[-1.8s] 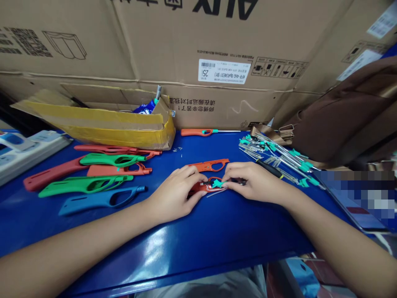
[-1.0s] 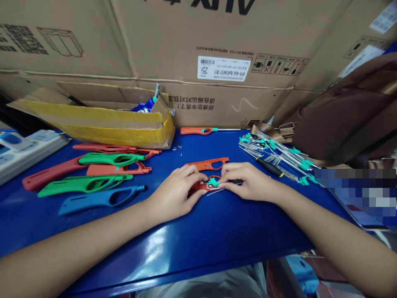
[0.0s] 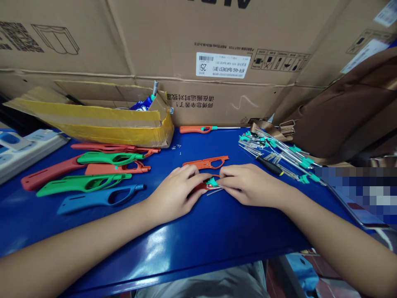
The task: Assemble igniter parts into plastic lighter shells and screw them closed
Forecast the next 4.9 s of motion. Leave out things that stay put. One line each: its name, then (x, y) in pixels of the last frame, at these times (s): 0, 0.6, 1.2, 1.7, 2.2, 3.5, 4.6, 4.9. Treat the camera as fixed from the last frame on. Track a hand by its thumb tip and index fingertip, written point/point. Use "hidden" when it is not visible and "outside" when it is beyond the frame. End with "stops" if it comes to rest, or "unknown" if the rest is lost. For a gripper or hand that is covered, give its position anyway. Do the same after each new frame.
orange lighter body with green trigger and metal nozzle: (205, 186) (210, 186) (207, 186) (210, 183) (210, 179) (201, 182) (205, 181) (205, 181)
left hand: (204, 189)/(212, 177) (206, 190)/(215, 180) (206, 194)/(217, 188) (205, 189)/(216, 183) (203, 184)/(214, 178) (196, 168)/(205, 166) (202, 175)/(208, 169) (202, 176)/(210, 170)
right hand: (224, 186)/(222, 190) (226, 185)/(224, 186) (227, 182)/(227, 187) (282, 146)/(278, 139) (275, 159)/(266, 156) (217, 191)/(216, 191) (217, 171)/(218, 173) (217, 172)/(218, 174)

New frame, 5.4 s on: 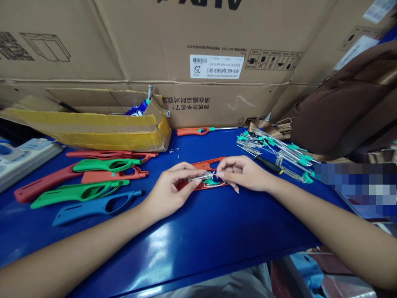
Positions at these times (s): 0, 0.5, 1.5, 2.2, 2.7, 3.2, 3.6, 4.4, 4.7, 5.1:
clear lighter fuel cartridge: (201, 177) (201, 178) (201, 180) (201, 180) (197, 181) (195, 183) stops
left hand: (202, 180)/(208, 174) (202, 181)/(209, 175) (201, 181)/(208, 175) (204, 182)/(208, 178) (201, 183)/(206, 179) (195, 187)/(203, 179) (194, 187)/(204, 180) (191, 187)/(203, 182) (192, 189)/(203, 186) (192, 188)/(200, 188)

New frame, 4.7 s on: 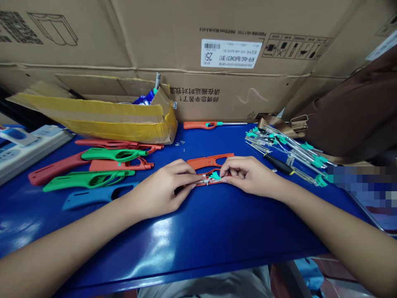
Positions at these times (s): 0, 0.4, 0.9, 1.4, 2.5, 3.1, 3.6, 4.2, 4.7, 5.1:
orange lighter shell cover half: (210, 161) (210, 161) (210, 161) (210, 161) (210, 161) (215, 156) (218, 152) (216, 175) (215, 178) (213, 178)
left hand: (197, 184)/(208, 182) (197, 183)/(204, 183) (195, 185)/(208, 184) (198, 185)/(204, 183) (200, 186)/(213, 179) (198, 185)/(207, 180) (198, 184)/(206, 178) (202, 184)/(207, 172) (202, 184)/(206, 175) (202, 186)/(205, 176)
right hand: (221, 178)/(223, 180) (224, 178)/(222, 180) (225, 179)/(221, 182) (222, 190)/(206, 178) (239, 158)/(230, 156) (234, 160)/(234, 161) (235, 152)/(228, 147) (227, 186)/(222, 170) (226, 187)/(220, 172) (224, 185)/(220, 173)

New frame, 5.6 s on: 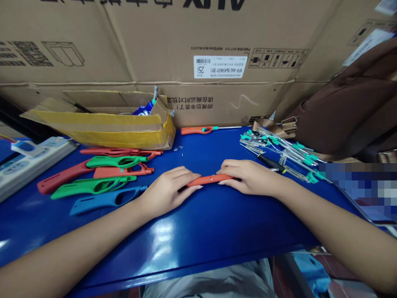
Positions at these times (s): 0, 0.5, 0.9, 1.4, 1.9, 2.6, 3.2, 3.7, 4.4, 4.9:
orange lighter body with green trigger and metal nozzle: (208, 180) (207, 177) (206, 183) (207, 183) (202, 174) (200, 182) (206, 179) (206, 181) (208, 183) (209, 185)
orange lighter shell cover half: (209, 179) (207, 175) (206, 180) (207, 181) (202, 172) (200, 180) (206, 178) (205, 180) (208, 182) (209, 184)
black and yellow screwdriver: (270, 164) (270, 164) (270, 164) (270, 164) (270, 164) (270, 164) (270, 164) (270, 164) (235, 152) (213, 159)
left hand: (199, 188)/(203, 179) (197, 169)/(202, 171) (201, 193)/(208, 181) (204, 192)/(208, 186) (197, 182)/(200, 179) (197, 188)/(199, 187) (201, 186)/(206, 172) (195, 186)/(198, 175) (199, 189)/(203, 179) (198, 193)/(206, 182)
right hand: (221, 182)/(217, 181) (224, 186)/(213, 168) (221, 185)/(209, 178) (217, 188)/(213, 177) (244, 164)/(242, 164) (229, 177)/(224, 176) (242, 157)/(243, 154) (263, 143)/(261, 144) (229, 149)/(229, 152) (207, 157)/(209, 158)

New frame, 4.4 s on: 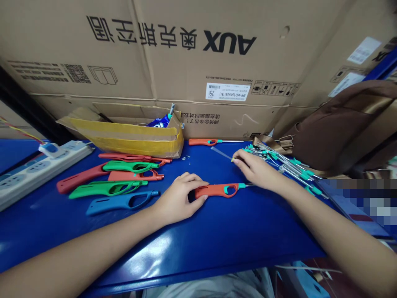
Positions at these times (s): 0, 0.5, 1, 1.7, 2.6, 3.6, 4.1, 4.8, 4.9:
orange lighter body with green trigger and metal nozzle: (215, 190) (216, 193) (223, 192) stops
orange lighter shell cover half: (215, 190) (216, 192) (223, 192) stops
black and yellow screwdriver: (241, 163) (220, 169) (234, 152) (234, 156) (234, 160) (219, 165) (215, 168) (211, 170) (218, 174)
tiny silver screw: hidden (193, 164) (204, 179) (206, 177) (206, 184) (205, 194) (205, 195) hidden hidden
left hand: (206, 196)/(210, 187) (206, 199)/(213, 189) (212, 197)/(212, 190) (204, 189)/(204, 186) (206, 187)/(209, 188) (213, 207)/(214, 189) (210, 205)/(214, 191) stops
right hand: (234, 160)/(234, 163) (214, 167)/(215, 168) (239, 141)/(237, 146) (233, 150)/(236, 150) (240, 153)/(239, 152) (219, 167)/(221, 159) (213, 173)/(213, 155) (216, 172)/(207, 150) (216, 177)/(213, 156)

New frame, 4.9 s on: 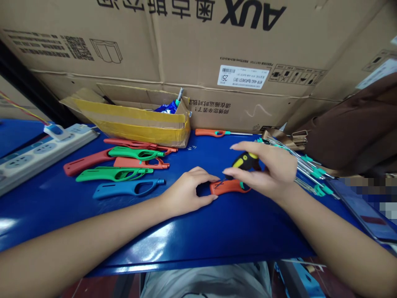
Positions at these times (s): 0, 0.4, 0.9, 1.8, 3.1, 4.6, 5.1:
black and yellow screwdriver: (241, 165) (241, 173) (232, 159) (235, 172) (238, 164) (227, 162) (233, 164)
right hand: (228, 169)/(227, 147) (236, 173)/(229, 159) (239, 160)/(223, 137) (234, 175)/(223, 158) (223, 167)/(224, 150) (220, 171)/(215, 150) (223, 174)/(225, 157)

